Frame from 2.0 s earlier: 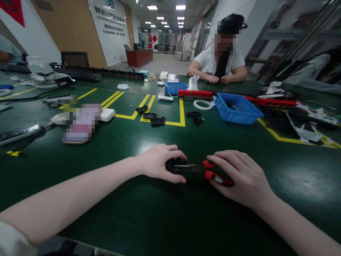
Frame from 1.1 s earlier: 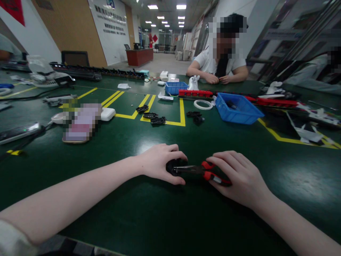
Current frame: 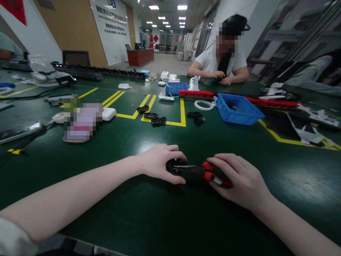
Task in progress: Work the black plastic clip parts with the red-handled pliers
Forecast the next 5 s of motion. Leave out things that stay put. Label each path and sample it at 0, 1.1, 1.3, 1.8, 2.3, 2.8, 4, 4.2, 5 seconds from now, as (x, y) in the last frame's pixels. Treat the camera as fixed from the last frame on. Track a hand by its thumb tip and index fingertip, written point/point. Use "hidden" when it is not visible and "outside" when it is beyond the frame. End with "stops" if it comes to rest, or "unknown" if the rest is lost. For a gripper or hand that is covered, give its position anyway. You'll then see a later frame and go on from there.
red-handled pliers: (204, 171) (205, 170) (205, 170) (204, 170) (207, 170) (211, 167) (204, 156) (199, 150) (199, 163)
black plastic clip: (173, 166) (174, 165) (175, 164) (174, 163) (173, 164) (175, 164) (173, 160) (169, 158) (164, 161)
left hand: (184, 184)/(185, 163) (184, 186)/(186, 161) (184, 187)/(187, 158) (184, 185)/(184, 155) (180, 179)/(181, 159) (183, 180)/(178, 160) (176, 169)/(177, 155) (172, 166)/(174, 153) (172, 172)/(175, 160)
right hand: (212, 173)/(209, 161) (212, 173)/(208, 160) (212, 173)/(208, 161) (213, 172)/(208, 160) (215, 176)/(209, 162) (216, 173)/(213, 158) (204, 164)/(202, 148) (199, 159)/(197, 145) (200, 160)/(199, 157)

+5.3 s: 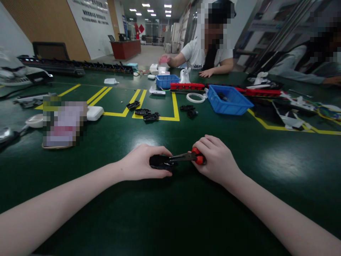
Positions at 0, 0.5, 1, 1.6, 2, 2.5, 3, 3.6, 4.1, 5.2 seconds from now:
red-handled pliers: (193, 156) (192, 157) (192, 157) (193, 157) (193, 157) (193, 157) (194, 155) (195, 154) (202, 155) (216, 144)
black plastic clip: (161, 162) (162, 161) (162, 161) (162, 161) (162, 161) (162, 160) (163, 162) (163, 161) (162, 153) (174, 149)
left hand: (171, 174)/(173, 161) (172, 174)/(173, 158) (173, 171)/(172, 159) (173, 169)/(173, 160) (172, 172)/(174, 160) (173, 172)/(175, 159) (173, 172)/(174, 160) (173, 172)/(175, 157) (170, 164)/(172, 148) (179, 158)/(178, 148)
right hand: (194, 155)/(193, 153) (195, 157)/(195, 154) (195, 157)/(195, 155) (196, 157)/(195, 157) (195, 156)/(195, 154) (194, 156)/(195, 157) (195, 156)/(195, 155) (194, 154)/(196, 154) (198, 152)/(196, 148) (215, 143)/(213, 128)

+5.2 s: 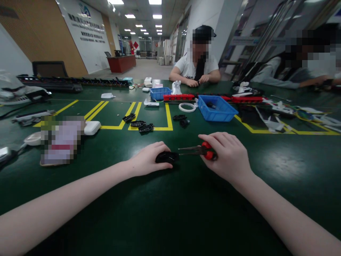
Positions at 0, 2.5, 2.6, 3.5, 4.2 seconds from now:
red-handled pliers: (204, 151) (186, 164) (187, 164) (190, 165) (185, 157)
black plastic clip: (167, 158) (205, 133) stops
black plastic clip: (146, 128) (146, 128) (146, 128) (153, 150) (152, 155)
right hand: (203, 150)/(200, 137) (180, 169)/(183, 154) (182, 169)/(183, 154) (200, 178)/(191, 152) (191, 164)/(187, 146)

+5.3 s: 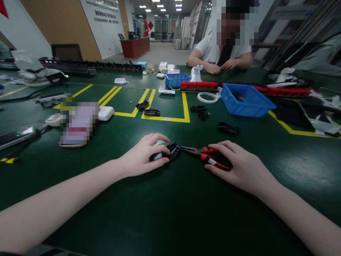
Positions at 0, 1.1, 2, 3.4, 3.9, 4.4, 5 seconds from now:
red-handled pliers: (205, 155) (208, 154) (202, 163) (202, 165) (205, 165) (205, 164) (210, 162)
black plastic clip: (170, 151) (167, 155) (165, 157) (167, 156) (170, 158) (172, 158) (177, 155)
left hand: (166, 160)/(170, 156) (162, 158)/(173, 155) (165, 163)/(172, 161) (166, 163)/(174, 162) (168, 165)/(176, 161) (176, 167)/(182, 153) (184, 164)/(179, 152)
right hand: (207, 164)/(208, 147) (213, 162)/(211, 142) (208, 169)/(206, 153) (209, 171)/(207, 155) (212, 171)/(208, 156) (210, 173)/(208, 158) (215, 171)/(212, 157)

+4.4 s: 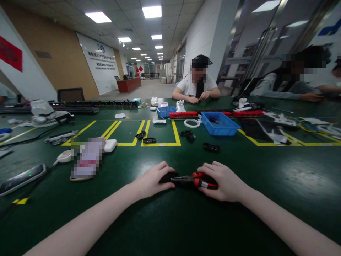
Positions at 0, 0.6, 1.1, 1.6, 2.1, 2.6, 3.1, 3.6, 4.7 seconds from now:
left hand: (173, 185)/(176, 172) (179, 182)/(174, 173) (179, 184)/(176, 174) (178, 181)/(176, 172) (179, 184)/(176, 175) (179, 185)/(176, 177) (179, 184)/(176, 175) (178, 185)/(176, 175) (180, 190)/(177, 178)
right hand: (200, 187)/(197, 174) (203, 184)/(199, 173) (203, 186)/(199, 174) (201, 185)/(198, 176) (202, 186)/(201, 182) (210, 190)/(201, 177) (207, 185)/(199, 170) (205, 188)/(198, 173) (206, 184)/(197, 172)

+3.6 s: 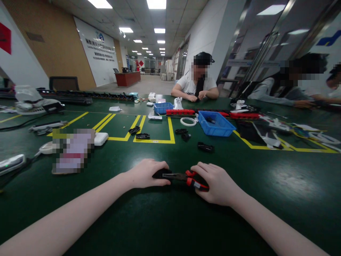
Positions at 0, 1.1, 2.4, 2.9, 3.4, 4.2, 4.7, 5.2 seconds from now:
left hand: (169, 183)/(167, 172) (170, 188)/(168, 175) (170, 188)/(169, 175) (171, 188)/(170, 174) (171, 190)/(169, 175) (168, 187)/(168, 176) stops

